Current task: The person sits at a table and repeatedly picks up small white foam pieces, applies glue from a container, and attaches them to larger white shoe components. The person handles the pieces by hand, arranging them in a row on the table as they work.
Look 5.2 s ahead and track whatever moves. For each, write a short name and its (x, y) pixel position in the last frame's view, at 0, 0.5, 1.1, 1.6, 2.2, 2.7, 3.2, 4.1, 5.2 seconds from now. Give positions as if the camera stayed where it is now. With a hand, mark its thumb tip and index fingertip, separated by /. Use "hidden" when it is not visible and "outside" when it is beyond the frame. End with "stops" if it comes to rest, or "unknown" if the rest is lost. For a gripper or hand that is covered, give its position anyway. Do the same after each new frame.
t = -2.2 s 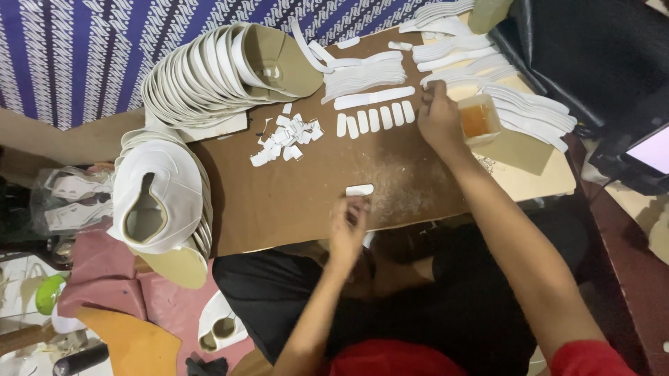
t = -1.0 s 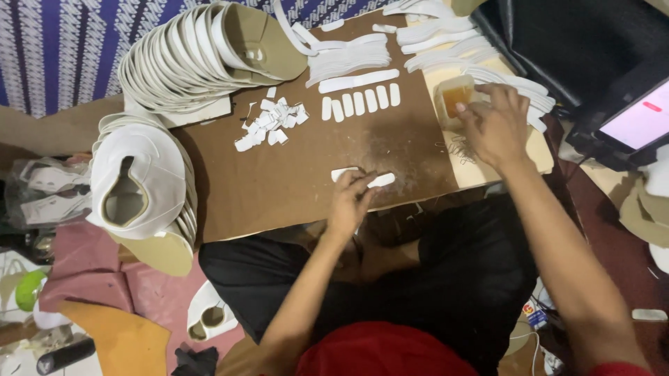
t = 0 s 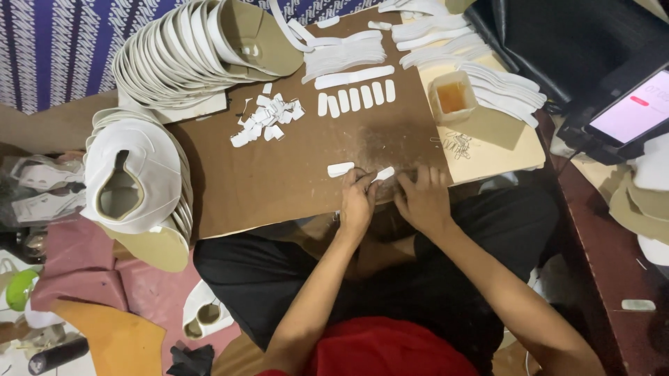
left hand: (383, 184)/(378, 177) (381, 185)/(378, 174) (380, 196)/(363, 179) stops
right hand: (400, 190)/(401, 179) (391, 195)/(396, 187) (387, 205)/(381, 189) (390, 197)/(388, 185) (393, 203)/(389, 193) (446, 94)/(462, 91) (447, 133)/(454, 129) (393, 193)/(398, 181) (385, 197)/(384, 188)

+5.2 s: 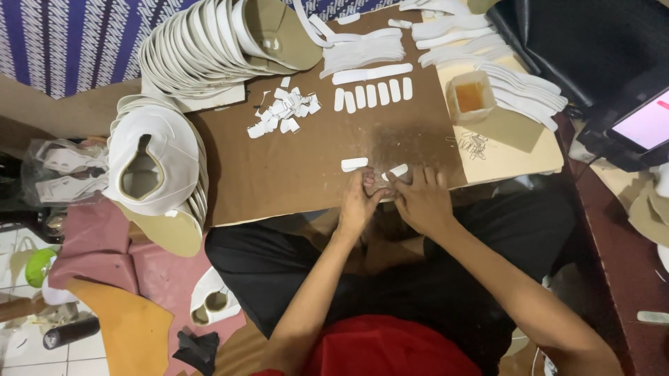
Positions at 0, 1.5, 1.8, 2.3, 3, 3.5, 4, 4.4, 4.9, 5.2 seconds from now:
white rounded foam tab: (395, 171) (400, 166) (407, 141) (404, 142) (398, 134) (415, 78) (417, 84) stops
left hand: (389, 193)/(372, 171) (396, 172)/(392, 177) (396, 153)/(397, 152) (393, 156)/(393, 154) (392, 150)/(392, 149) (391, 182)/(396, 177) (389, 183)/(397, 178) (392, 182)/(386, 179) (404, 188)/(401, 181) (402, 190)/(399, 181)
right hand: (396, 195)/(396, 186) (433, 190)/(435, 178) (435, 165)/(451, 148) (419, 134)/(432, 119) (408, 131)/(423, 108) (426, 68)/(429, 58) (424, 77)/(430, 66) (431, 142)/(435, 119) (419, 191)/(421, 174) (428, 192)/(429, 179)

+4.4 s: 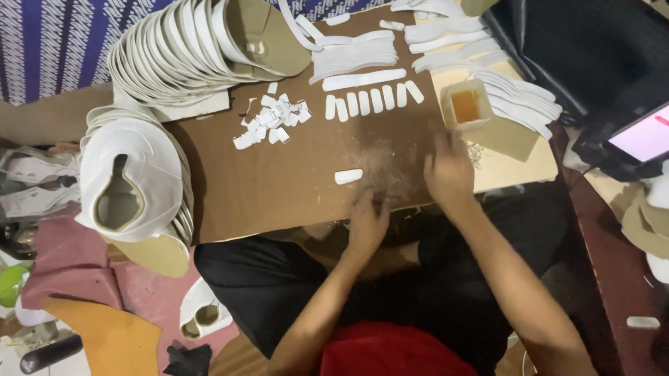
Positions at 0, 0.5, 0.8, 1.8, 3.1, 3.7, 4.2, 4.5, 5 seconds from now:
left hand: (388, 199)/(382, 194) (401, 205)/(398, 197) (398, 206)/(395, 197) (397, 205)/(399, 195) (405, 202)/(408, 194) (420, 221)/(412, 225) (333, 187)/(334, 204) (331, 121)/(325, 121) (328, 120)/(328, 124)
right hand: (429, 157)/(433, 134) (416, 207)/(418, 188) (425, 208)/(425, 193) (427, 218)/(420, 203) (450, 201)/(440, 195) (458, 203)/(466, 215) (456, 199)/(450, 212) (475, 197)/(451, 205) (467, 196)/(450, 205)

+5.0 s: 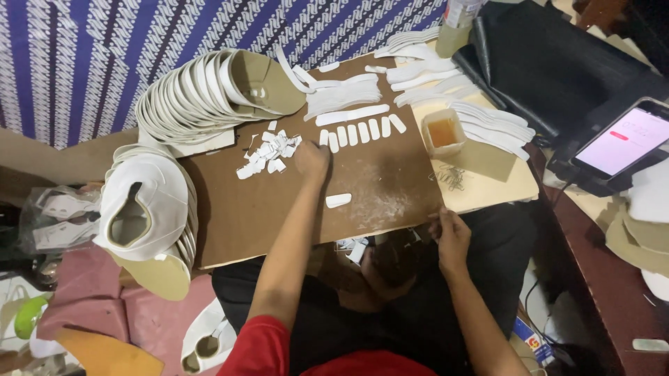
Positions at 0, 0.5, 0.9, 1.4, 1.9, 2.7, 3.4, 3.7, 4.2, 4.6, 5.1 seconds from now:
white rounded foam tab: (324, 138) (326, 135) (305, 135) (408, 197) (455, 204) (436, 204) (411, 215) (408, 217) (402, 219) stops
small metal wire loop: hidden hidden hidden hidden hidden (408, 195) (399, 210) (398, 211) (390, 217) (390, 220) (396, 219)
left hand: (321, 148)/(320, 152) (323, 147)/(319, 150) (310, 143)/(307, 143) (410, 215)/(406, 215) (429, 180)/(423, 174) (405, 195)/(403, 187) (392, 213)/(392, 204) (392, 214)/(390, 205) (387, 218)/(385, 215) stops
right hand: (444, 208)/(431, 217) (444, 208)/(431, 218) (442, 208)/(430, 216) (419, 195)/(420, 191) (458, 198)/(456, 192) (428, 204)/(435, 198) (403, 210)/(409, 207) (402, 212)/(410, 207) (392, 224)/(404, 211) (388, 230)/(400, 212) (395, 226)/(404, 210)

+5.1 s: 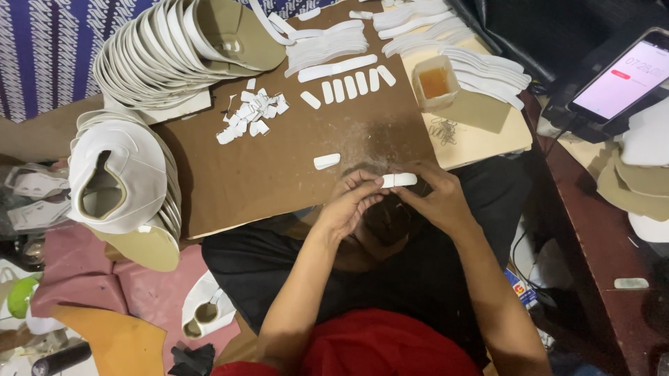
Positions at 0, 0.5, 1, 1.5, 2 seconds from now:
left hand: (382, 180)/(381, 178) (374, 183)/(375, 187) (372, 181)/(368, 199) (425, 203)/(398, 170) (408, 196)/(394, 174)

